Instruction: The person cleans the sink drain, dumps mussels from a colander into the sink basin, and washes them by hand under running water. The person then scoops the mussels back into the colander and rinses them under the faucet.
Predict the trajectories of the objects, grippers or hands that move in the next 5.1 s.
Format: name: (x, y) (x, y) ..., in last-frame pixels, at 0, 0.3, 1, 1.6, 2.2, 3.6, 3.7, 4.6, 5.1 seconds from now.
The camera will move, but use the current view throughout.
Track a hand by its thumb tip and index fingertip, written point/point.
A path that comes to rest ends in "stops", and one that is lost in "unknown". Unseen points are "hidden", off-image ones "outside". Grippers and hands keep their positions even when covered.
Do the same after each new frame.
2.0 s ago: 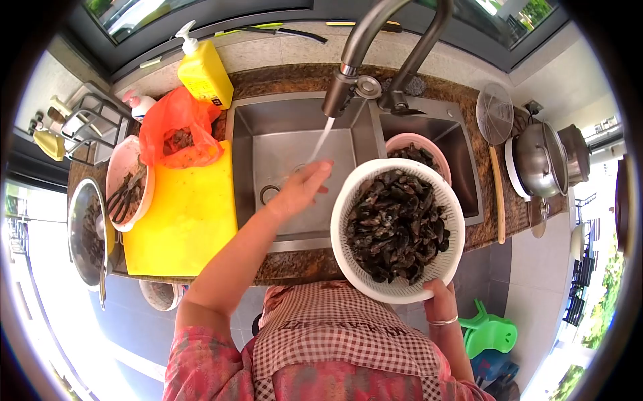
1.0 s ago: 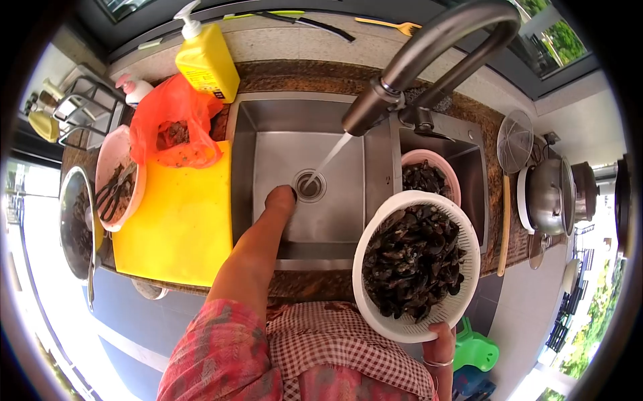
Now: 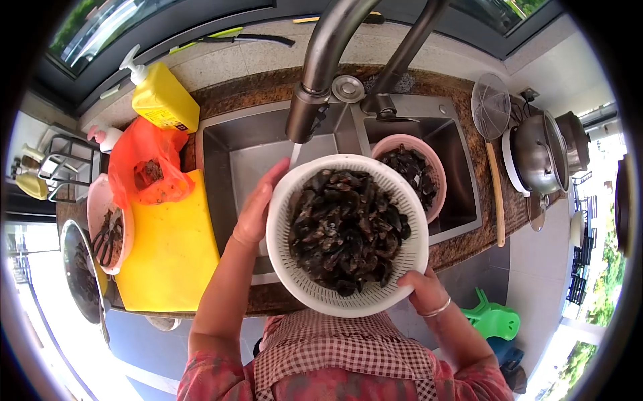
white plastic colander: (347, 236) (292, 247) (271, 263) (303, 184) (275, 208) (290, 199) (287, 193) (320, 196) (326, 199)
batch of dark mussels: (347, 232) (292, 220) (302, 270) stops
left hand: (265, 184)/(287, 165) (222, 173)/(245, 183) (178, 190)/(200, 194) (269, 302)/(266, 295) (262, 312)/(245, 302) (251, 186)/(260, 180) (239, 181)/(253, 172) (169, 267)/(147, 259) (154, 234)/(136, 229)
right hand: (401, 278)/(393, 263) (354, 253)/(327, 267) (334, 261)/(303, 275) (345, 227)/(340, 207) (332, 234)/(319, 227) (302, 120)/(290, 127) (330, 127)/(308, 133) (376, 177)/(355, 169) (368, 181)/(360, 175)

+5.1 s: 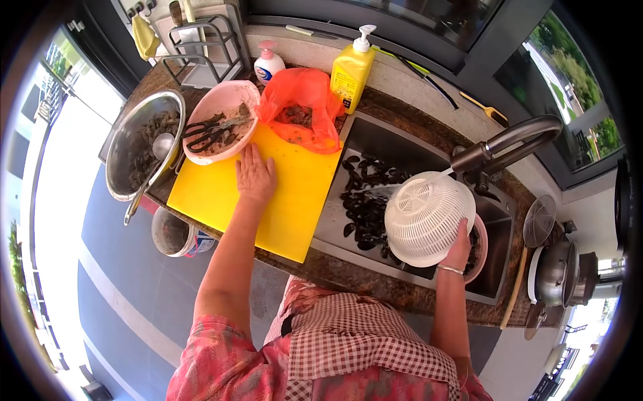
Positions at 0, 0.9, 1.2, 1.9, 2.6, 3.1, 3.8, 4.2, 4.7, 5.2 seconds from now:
white plastic colander: (429, 219) (407, 182) (412, 198) (421, 183) (433, 227) (442, 225) (412, 204) (440, 197) (411, 202) (426, 214)
red plastic bag: (299, 108) (299, 108) (303, 103) (310, 98) (304, 102) stops
left hand: (274, 160)/(256, 144) (367, 182)/(370, 162) (332, 146)/(328, 142) (304, 116)/(297, 98) (416, 233)/(425, 217) (416, 184)/(422, 192) (430, 185)/(426, 181) (427, 157)/(427, 161) (420, 197)/(415, 193) (430, 200)/(423, 199)
right hand: (466, 219)/(456, 215) (424, 163)/(420, 164) (433, 177)/(427, 174) (451, 171)/(444, 169) (466, 233)/(457, 225) (487, 243)/(474, 234) (440, 179)/(434, 178) (438, 180)/(441, 168) (478, 284)/(487, 276) (533, 314)/(525, 312)

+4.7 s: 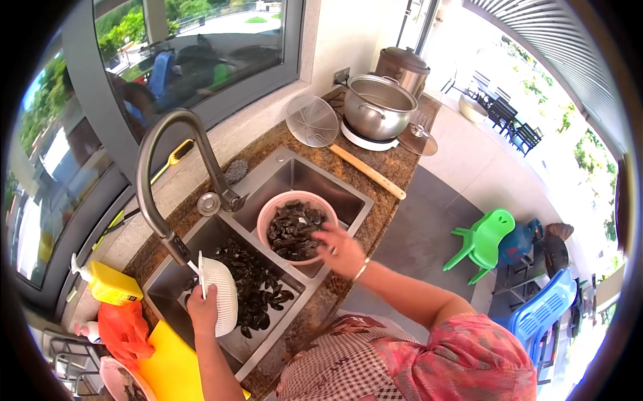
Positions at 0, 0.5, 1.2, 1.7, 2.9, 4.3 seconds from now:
white plastic colander: (216, 296) (232, 283) (264, 271) (276, 263) (271, 265) (256, 274)
glass pot lid: (418, 139) (418, 139) (418, 139) (418, 139) (442, 137) (381, 94)
left hand: (212, 287)/(210, 287) (217, 280)/(217, 282) (276, 282)/(267, 296) (289, 273)/(282, 287) (283, 277)/(277, 287) (278, 286)/(271, 293)
right hand: (321, 249)/(317, 234) (405, 150)/(400, 158) (394, 144)/(394, 145) (406, 146)/(406, 137) (450, 126)/(450, 122) (380, 81)/(377, 74)

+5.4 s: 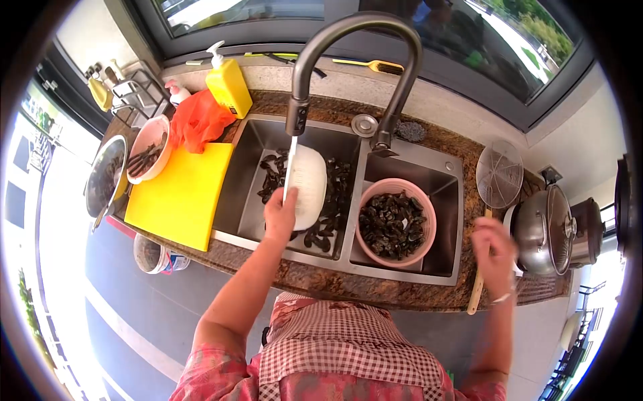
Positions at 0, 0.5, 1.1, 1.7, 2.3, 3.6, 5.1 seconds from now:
white plastic colander: (304, 187) (295, 206) (300, 190) (288, 169) (292, 190) (184, 197) (160, 197)
left hand: (294, 191)/(296, 194) (280, 180)/(288, 184) (281, 169)/(288, 176) (239, 161)/(255, 154) (287, 231)/(289, 225) (153, 230)/(158, 224) (279, 238)/(278, 225)
right hand: (481, 235)/(481, 229) (286, 180)/(295, 154) (339, 158)/(343, 160) (331, 167)/(331, 166) (336, 177)/(302, 175) (295, 209)/(300, 205) (293, 240)/(297, 221)

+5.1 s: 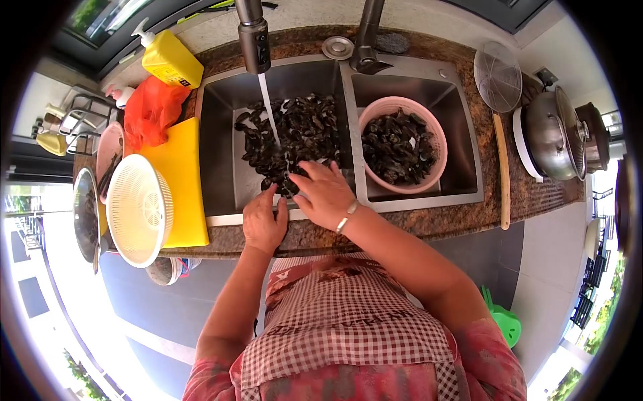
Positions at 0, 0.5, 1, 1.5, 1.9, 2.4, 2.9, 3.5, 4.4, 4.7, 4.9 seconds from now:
batch of dark mussels: (291, 138) (291, 138) (293, 136) (294, 135) (303, 139) (291, 151) (293, 158) (294, 162) (300, 149) stops
round metal drain strainer: hidden hidden hidden hidden hidden hidden hidden (288, 143) (284, 145) (287, 126) (289, 126)
left hand: (281, 200)/(275, 185) (292, 169)/(293, 168) (314, 149)/(311, 143) (315, 142)/(308, 147) (308, 112)/(299, 107) (295, 152)/(291, 149) (307, 166)/(304, 153) (287, 139)/(282, 125) (269, 204)/(262, 199) (306, 144)/(303, 147) (330, 57)/(332, 56)
right hand: (299, 197)/(296, 174) (448, 189)/(469, 184) (446, 181)/(457, 183) (445, 180)/(453, 183) (445, 179)/(451, 183) (444, 182)/(448, 185) stops

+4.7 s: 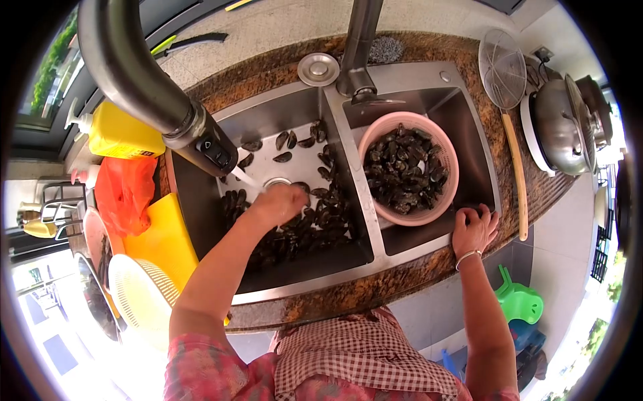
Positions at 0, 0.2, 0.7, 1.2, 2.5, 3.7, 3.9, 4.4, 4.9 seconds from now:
round metal drain strainer: (278, 186) (283, 200) (284, 198) (279, 188) (279, 192) stops
left hand: (305, 201)/(302, 201) (314, 95)/(316, 91) (279, 182)/(281, 176) (288, 205)/(285, 194) (286, 194)/(279, 191) (290, 197)/(281, 190) (290, 198)/(285, 190) (289, 191)/(287, 191) (282, 194)/(279, 194)
right hand: (463, 214)/(463, 214) (463, 214)/(462, 214) (463, 214)/(464, 212) (461, 213)/(465, 212) (446, 197)/(452, 190) (467, 218)/(466, 216) stops

